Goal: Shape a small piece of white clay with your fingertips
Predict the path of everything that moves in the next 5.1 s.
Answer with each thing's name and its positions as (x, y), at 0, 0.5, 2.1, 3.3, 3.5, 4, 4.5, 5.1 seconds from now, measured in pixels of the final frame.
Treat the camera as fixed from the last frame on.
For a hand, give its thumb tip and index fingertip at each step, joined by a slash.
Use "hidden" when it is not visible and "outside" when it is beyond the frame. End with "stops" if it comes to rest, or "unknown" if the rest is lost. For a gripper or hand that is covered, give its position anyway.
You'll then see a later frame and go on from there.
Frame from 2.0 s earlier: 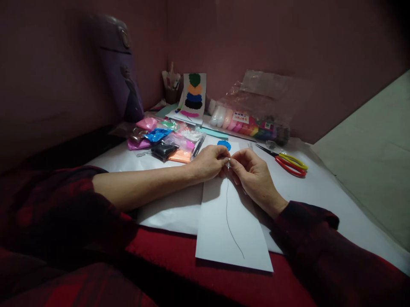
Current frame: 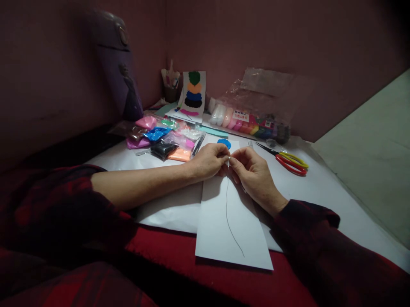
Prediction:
small piece of white clay: (229, 161) (229, 161) (228, 163) (231, 156) (230, 158) (230, 152) stops
left hand: (228, 158)/(230, 161) (228, 157)/(231, 161) (231, 152)/(226, 162) (234, 155)/(233, 155) (233, 156)/(232, 156) (232, 151)/(231, 152) (233, 153)/(230, 152) (228, 150)/(228, 150)

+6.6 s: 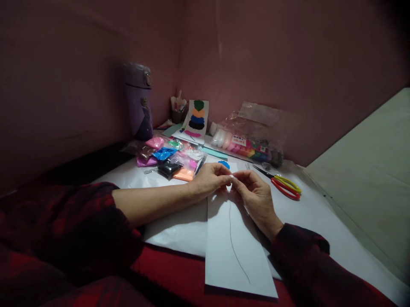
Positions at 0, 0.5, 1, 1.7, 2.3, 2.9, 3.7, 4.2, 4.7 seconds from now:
small piece of white clay: (231, 177) (235, 178) (231, 175) (224, 169) (226, 173) (229, 177) (232, 178) (225, 168) (231, 178)
left hand: (235, 178)/(233, 178) (237, 176)/(230, 174) (235, 174)/(228, 172) (230, 171)/(226, 172) (230, 174)/(226, 176) (229, 177)/(228, 177) (237, 179)/(231, 180) (232, 170)/(227, 172) (236, 182)/(232, 177)
right hand: (231, 177)/(234, 179) (235, 175)/(237, 175) (234, 177)/(232, 175) (236, 178)/(234, 172) (241, 176)/(239, 169) (242, 178)/(240, 169) (241, 177)/(241, 169) (243, 176)/(244, 169) (233, 175)/(234, 176)

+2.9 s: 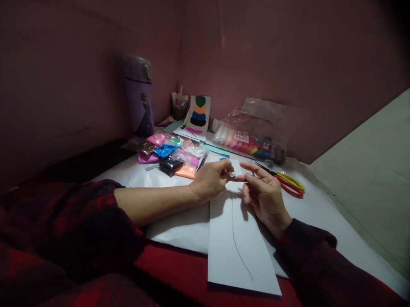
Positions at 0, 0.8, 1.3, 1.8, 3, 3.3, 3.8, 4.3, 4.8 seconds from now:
small piece of white clay: (232, 174) (235, 175) (228, 165) (234, 175) (235, 168) (235, 170) (235, 172) (236, 172) (236, 177)
left hand: (232, 173)/(231, 173) (240, 175)/(234, 176) (235, 166)/(230, 169) (239, 178)/(235, 173) (236, 171)/(235, 172) (238, 172)/(236, 174) (237, 172)/(234, 174) (235, 174)/(234, 175) (237, 178)/(234, 178)
right hand: (245, 174)/(243, 165) (244, 173)/(245, 165) (247, 172)/(247, 165) (237, 172)/(237, 173) (241, 172)/(244, 169) (241, 173)/(245, 169) stops

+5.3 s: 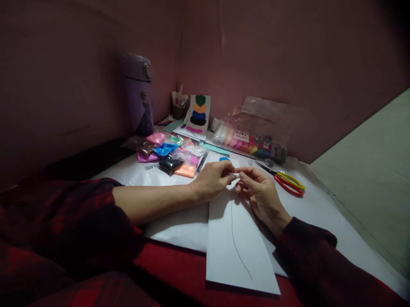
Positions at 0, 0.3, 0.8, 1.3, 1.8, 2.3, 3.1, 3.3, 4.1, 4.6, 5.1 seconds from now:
right hand: (239, 172)/(239, 170) (238, 171)/(238, 171) (238, 171)/(236, 172) (238, 170)/(235, 173) (235, 171)/(233, 174) (235, 172)/(233, 175) stops

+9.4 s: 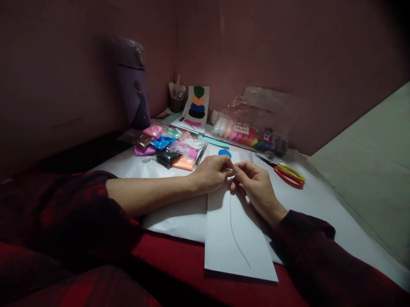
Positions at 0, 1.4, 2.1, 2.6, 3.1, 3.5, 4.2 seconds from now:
left hand: (232, 171)/(231, 173) (235, 168)/(231, 172) (237, 160)/(228, 173) stops

